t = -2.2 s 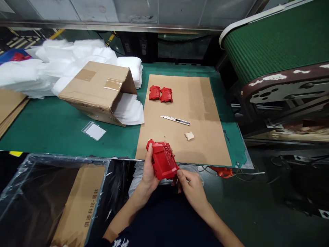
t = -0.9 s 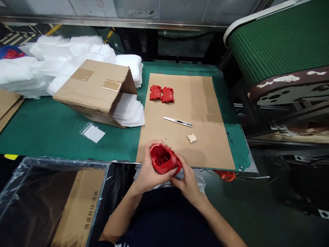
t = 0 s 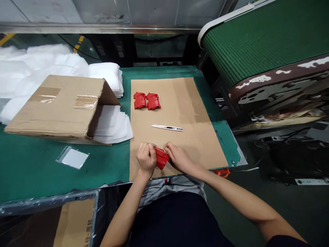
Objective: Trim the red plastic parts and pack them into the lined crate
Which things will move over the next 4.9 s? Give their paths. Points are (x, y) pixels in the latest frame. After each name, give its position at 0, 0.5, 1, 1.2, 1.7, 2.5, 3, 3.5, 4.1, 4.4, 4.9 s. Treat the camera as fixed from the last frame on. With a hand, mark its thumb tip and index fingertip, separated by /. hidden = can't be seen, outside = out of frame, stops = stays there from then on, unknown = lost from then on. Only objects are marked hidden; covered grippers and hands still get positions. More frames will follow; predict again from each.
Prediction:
assembled red plastic housing: (160, 157) (159, 158) (159, 156) (159, 157) (160, 156) (159, 170) (159, 170) (158, 170) (158, 162) (160, 161) (149, 159)
small beige pad: (176, 149) (167, 154) (168, 156) hidden hidden hidden hidden hidden hidden hidden hidden
left hand: (150, 146)/(157, 150) (150, 147)/(157, 149) (150, 146)/(157, 149) (150, 146)/(157, 149) (149, 146)/(157, 149) (151, 153)/(155, 161) (158, 153)/(154, 159) (150, 152)/(154, 159) (150, 148)/(156, 153) (150, 147)/(157, 151) (156, 168)/(143, 150)
right hand: (169, 150)/(168, 152) (168, 153)/(166, 156) (168, 153)/(167, 157) (168, 153)/(167, 156) (168, 154)/(167, 156) (166, 160)/(166, 165) unknown

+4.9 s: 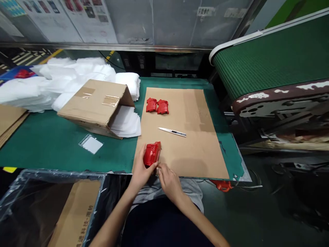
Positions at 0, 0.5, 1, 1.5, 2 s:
assembled red plastic housing: (152, 154) (164, 153) (165, 157) stops
left hand: (156, 163)/(147, 145) (167, 163)/(164, 142) (164, 162)/(166, 148) stops
right hand: (161, 170)/(156, 169) (174, 150)/(169, 151) (169, 149)/(164, 144) (170, 151)/(165, 145) (170, 152)/(166, 146)

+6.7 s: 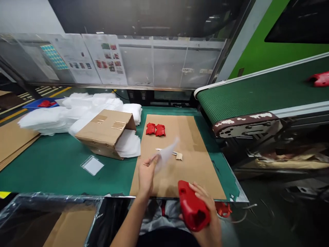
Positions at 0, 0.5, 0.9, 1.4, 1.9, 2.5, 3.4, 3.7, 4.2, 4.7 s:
assembled red plastic housing: (193, 206) (176, 198) (177, 185) (164, 182) (148, 191) outside outside outside hidden hidden
white foam pouch: (166, 154) (184, 169) (174, 172) (166, 181) (152, 188) outside outside outside outside hidden
left hand: (157, 156)/(158, 153) (165, 172)/(166, 168) (165, 172)/(164, 168) (154, 175)/(154, 172) (155, 202)/(154, 177) outside outside outside outside (62, 229)/(56, 225)
right hand: (183, 213)/(193, 198) (184, 198)/(180, 186) (180, 198)/(181, 171) (177, 172)/(180, 171) (147, 168)/(150, 171) (127, 161)/(130, 155) outside outside outside (126, 164)/(127, 166)

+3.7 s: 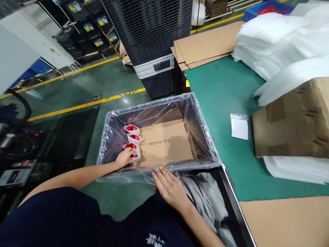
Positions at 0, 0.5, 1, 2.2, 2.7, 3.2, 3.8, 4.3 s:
cardboard box of foam pouches: (294, 120) (294, 120) outside outside stops
left hand: (132, 163)/(136, 156) (134, 158)/(134, 157) (200, 139)/(199, 131) unknown
right hand: (157, 181)/(151, 175) (165, 186)/(161, 180) (291, 172)/(280, 170) unknown

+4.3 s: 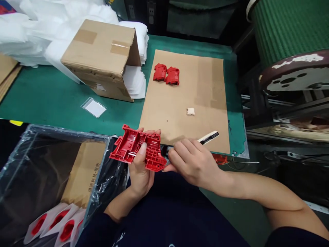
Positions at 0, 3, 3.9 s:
utility knife: (194, 144) (212, 152) (205, 159)
red plastic half shell: (139, 149) hidden (147, 147)
right hand: (164, 164)/(173, 160) (162, 168)/(172, 167) (158, 172)/(171, 170)

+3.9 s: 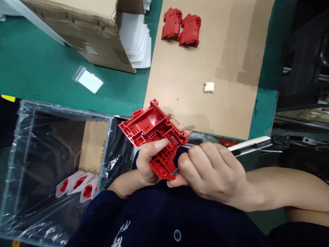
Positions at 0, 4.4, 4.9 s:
red plastic half shell: (154, 137) (176, 105) (176, 105)

